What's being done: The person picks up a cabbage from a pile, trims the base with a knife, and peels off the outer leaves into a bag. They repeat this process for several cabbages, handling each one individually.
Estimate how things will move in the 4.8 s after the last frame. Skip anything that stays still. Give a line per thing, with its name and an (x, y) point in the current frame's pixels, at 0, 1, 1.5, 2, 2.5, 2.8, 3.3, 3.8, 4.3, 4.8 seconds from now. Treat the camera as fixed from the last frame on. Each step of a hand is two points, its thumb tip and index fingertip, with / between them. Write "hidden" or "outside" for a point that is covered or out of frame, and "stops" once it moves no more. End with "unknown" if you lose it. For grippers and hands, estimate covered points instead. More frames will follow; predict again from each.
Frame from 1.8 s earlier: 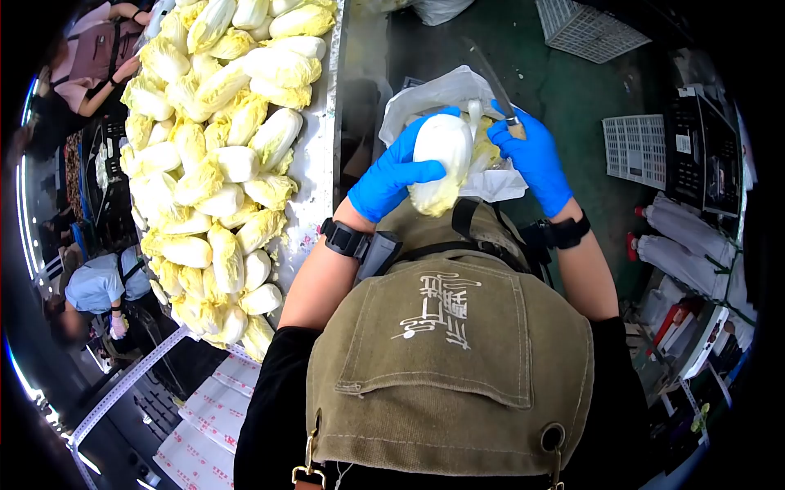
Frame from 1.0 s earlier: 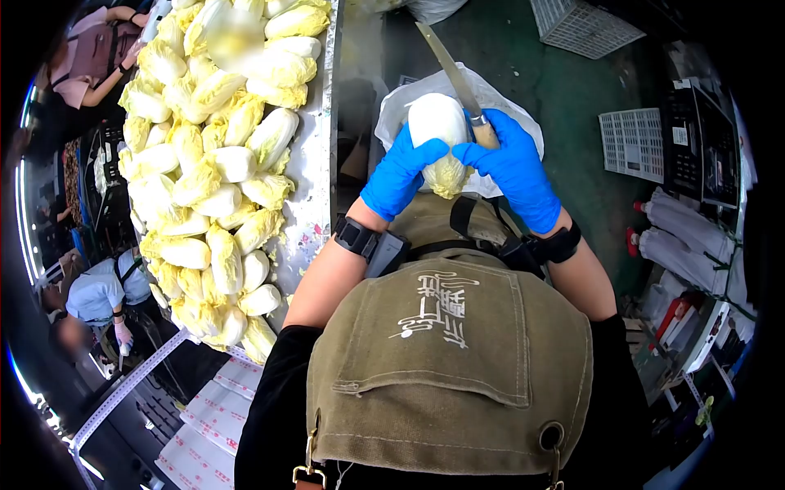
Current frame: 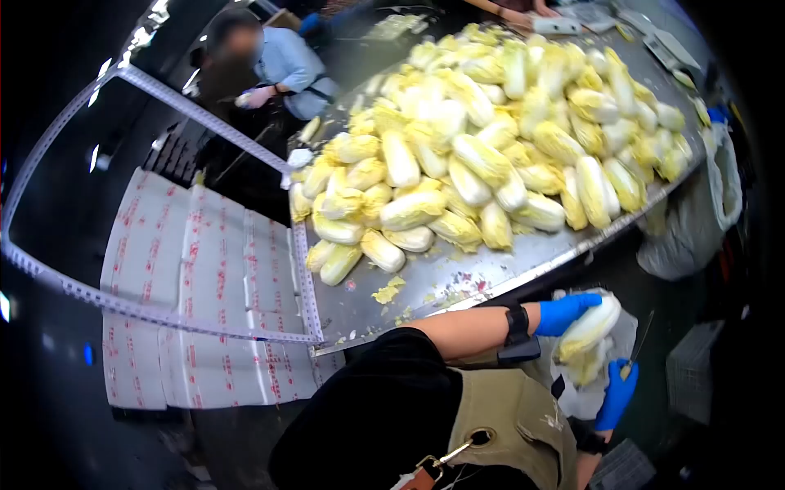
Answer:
wooden-handled knife: (638, 347) (643, 343) (628, 355) (644, 352) (650, 365) (624, 365) (623, 349) (598, 353) (621, 312) (588, 301)
small napa cabbage: (589, 328) (612, 344) (581, 341) (601, 355) (609, 369) (580, 355) (578, 341) (561, 353) (568, 330) (553, 329)
left hand: (601, 299)/(610, 308) (617, 351)/(630, 325) (593, 345)/(598, 337) (619, 330)/(618, 349) (616, 372)/(627, 351) (588, 369)/(600, 350) (590, 331)/(602, 329) (572, 362)/(582, 334) (572, 304)/(586, 302) (564, 340)/(576, 306)
right hand: (616, 362)/(620, 360) (613, 365)/(623, 358) (611, 379)/(619, 373) (622, 373)/(629, 369) (618, 380)/(626, 372) (608, 393)/(615, 384) (606, 373)/(611, 367) (593, 375)/(606, 368) (578, 337)/(595, 325) (553, 338)/(574, 327)

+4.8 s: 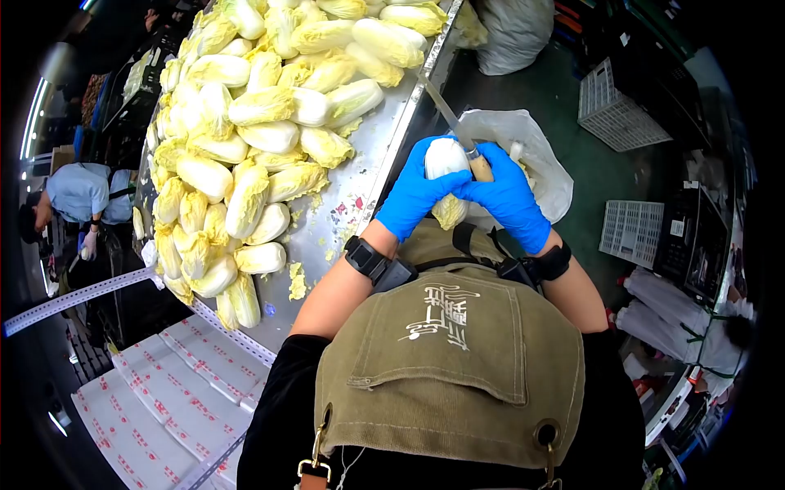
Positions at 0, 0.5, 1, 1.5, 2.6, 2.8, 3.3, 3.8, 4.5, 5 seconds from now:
wooden-handled knife: (456, 126) (477, 151) (524, 146) (512, 131) (521, 146) (522, 136) (506, 169) (555, 177) (521, 171) (539, 177)
small napa cabbage: (448, 179) (447, 184) (436, 188) (489, 169) (441, 173) (464, 165) (487, 161) (515, 172) (497, 178) (508, 193)
pale cabbage leaf: hidden (494, 203) (537, 186) hidden hidden hidden hidden hidden hidden hidden
left hand: (467, 178)/(449, 141) (474, 195)/(458, 158) (447, 171)/(455, 168) (477, 149)/(486, 141) (457, 172)/(462, 160) (485, 174)/(481, 146) (506, 184)/(505, 150) (528, 196)/(528, 159) (520, 192)/(514, 159) (527, 208)/(530, 179)
right hand: (455, 186)/(467, 159) (489, 198)/(491, 170) (531, 184)/(529, 163) (499, 173)/(515, 149) (534, 176)/(537, 158) (534, 170)/(537, 153) (539, 193)/(542, 178) (564, 200)/(567, 190) (551, 195)/(555, 185) (561, 201)/(561, 195)

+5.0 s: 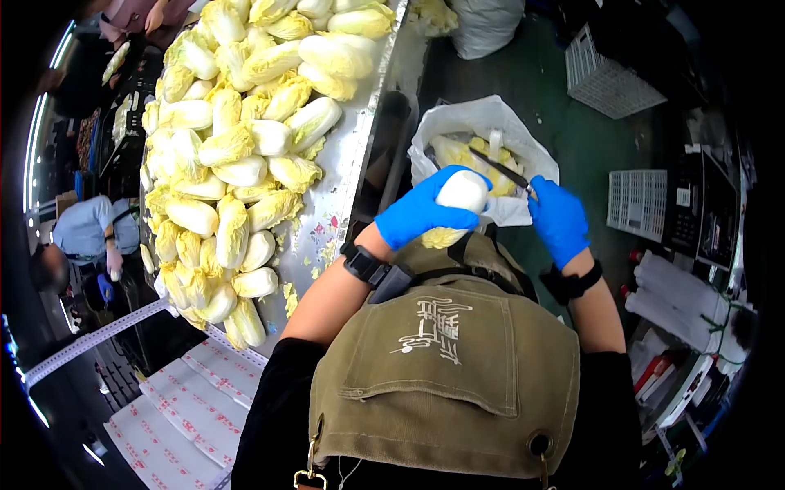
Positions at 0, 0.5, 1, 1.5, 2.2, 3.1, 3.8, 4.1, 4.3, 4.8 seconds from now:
wooden-handled knife: (507, 173) (511, 167) (269, 180) (169, 235) (209, 213) (230, 219) (221, 263) (222, 258) (225, 264) (237, 228)
small napa cabbage: (456, 206) (266, 215) (187, 295) (174, 266) (210, 247) (244, 251) (241, 288) (240, 283) (247, 295) (211, 312)
left hand: (476, 221)/(483, 184) (229, 204)/(265, 164) (167, 304)/(180, 266) (160, 279)/(165, 253) (203, 255)/(198, 235) (241, 249)/(237, 234) (236, 292)/(230, 272) (240, 286)/(228, 268) (251, 295)/(240, 271) (190, 315)/(193, 287)
right hand: (534, 196)/(534, 189) (526, 204)/(537, 196) (289, 225)/(289, 210) (173, 263)/(180, 247) (219, 248)/(218, 229) (245, 250)/(247, 236) (240, 290)/(238, 271) (243, 284)/(238, 261) (248, 291)/(248, 270) (259, 254)/(258, 238)

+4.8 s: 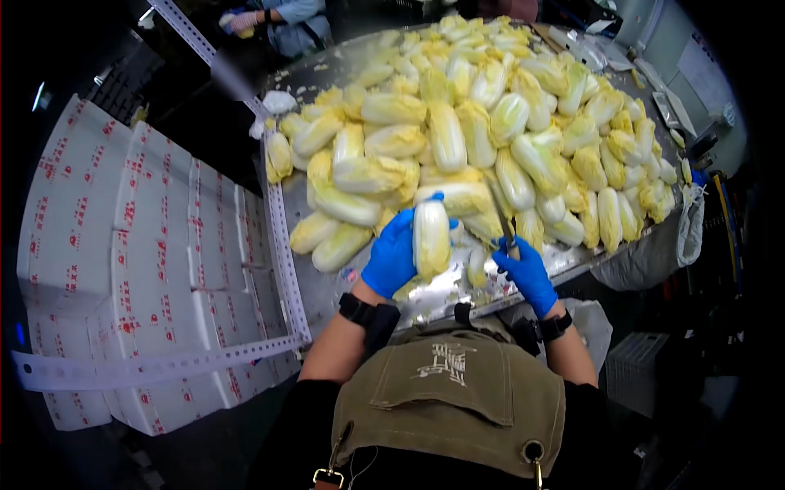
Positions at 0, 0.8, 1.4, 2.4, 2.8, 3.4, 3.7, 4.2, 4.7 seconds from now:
wooden-handled knife: (503, 220) (489, 216) (461, 249) (481, 202) (487, 205) (518, 205) (519, 205) (498, 190) (504, 186)
small napa cabbage: (430, 239) (441, 239) (438, 257) (454, 228) (459, 238) (425, 212) (425, 197) (444, 200) (429, 196)
left hand: (408, 209)/(439, 198) (451, 247)/(442, 218) (435, 245)/(464, 237) (458, 228)/(455, 208) (448, 227)/(465, 211) (395, 196)/(424, 177) (398, 194)/(422, 171) (447, 208)/(431, 174) (446, 204)/(434, 170)
right hand: (495, 257)/(498, 245) (485, 254)/(489, 238) (491, 263)/(491, 249) (459, 252)/(473, 219) (465, 247)/(469, 225) (485, 236)/(489, 228) (485, 244)/(482, 230) (463, 221)/(463, 192) (467, 215)/(474, 190)

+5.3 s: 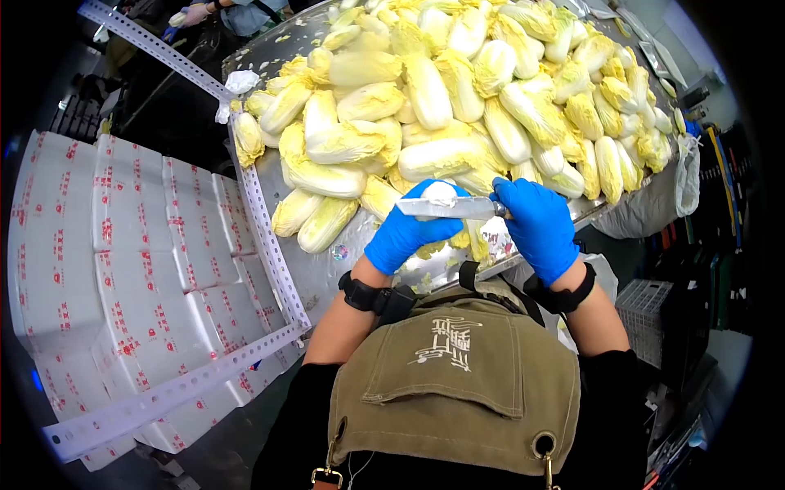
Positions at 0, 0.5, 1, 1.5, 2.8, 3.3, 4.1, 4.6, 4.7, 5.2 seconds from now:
wooden-handled knife: (460, 208) (515, 189) (463, 206) (477, 205) (646, 65) (623, 8) (596, 122) (514, 204) (497, 202) (633, 295)
small napa cabbage: (437, 211) (438, 209) (440, 209) (441, 215) (623, 62) hidden hidden hidden hidden hidden
bunch of loose cabbage leaves: (472, 238) (472, 238) (472, 238) (472, 238) (472, 238) (472, 238) (472, 238) (472, 238) (474, 236) (592, 305)
left hand: (461, 230)/(459, 200) (452, 213)/(455, 179) (470, 221)/(462, 185) (470, 236)/(460, 195) (477, 178)/(476, 172) (455, 170)/(445, 171) (441, 211)/(444, 206) (457, 250)/(437, 224) (472, 238)/(449, 220) (574, 285)/(579, 262)
right hand: (509, 207)/(498, 186) (510, 210)/(517, 196) (498, 233)/(503, 208) (508, 230)/(512, 212) (631, 62)/(629, 66) (606, 7)/(606, 9) (568, 142)/(563, 140) (504, 233)/(504, 214) (490, 230)/(498, 206) (605, 295)/(616, 287)

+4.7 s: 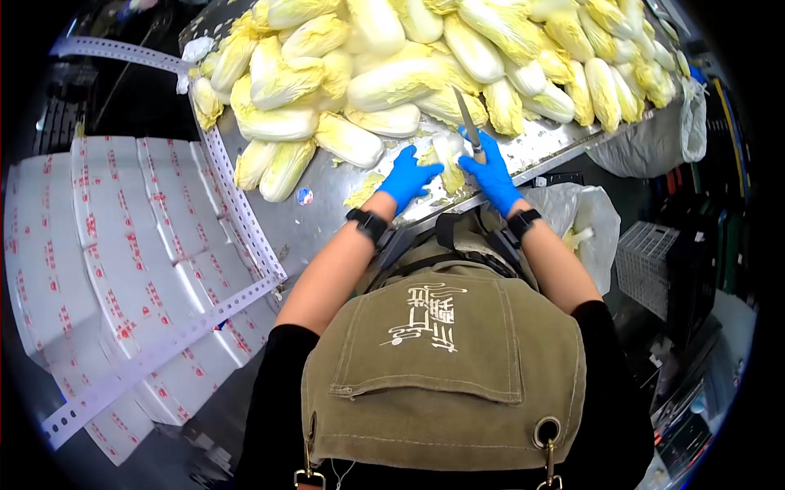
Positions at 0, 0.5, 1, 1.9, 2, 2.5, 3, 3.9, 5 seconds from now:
wooden-handled knife: (470, 126) (636, 239) (565, 154) (469, 101) (456, 128) (527, 245) (584, 309) (594, 296) (640, 279)
large napa cabbage: (399, 82) (399, 82) (401, 79) (384, 158) (393, 171) (490, 232) (564, 296) (605, 289) (606, 234)
bunch of loose cabbage leaves: (446, 165) (589, 246) (588, 236) hidden hidden hidden hidden hidden hidden
left hand: (441, 167)/(417, 150) (563, 221)/(569, 193) (402, 103)/(390, 51) (392, 156)/(385, 115) (400, 169)/(401, 132) (502, 252)/(521, 210) (575, 321)/(591, 284) (615, 311)/(620, 279) (628, 224)/(619, 221)
right hand: (463, 158)/(471, 131) (604, 235)/(617, 227) (538, 175)/(543, 154) (463, 122)/(466, 105) (472, 148)/(477, 128) (546, 266)/(552, 270) (589, 332)/(594, 332) (596, 317)/(594, 317) (628, 281)/(626, 277)

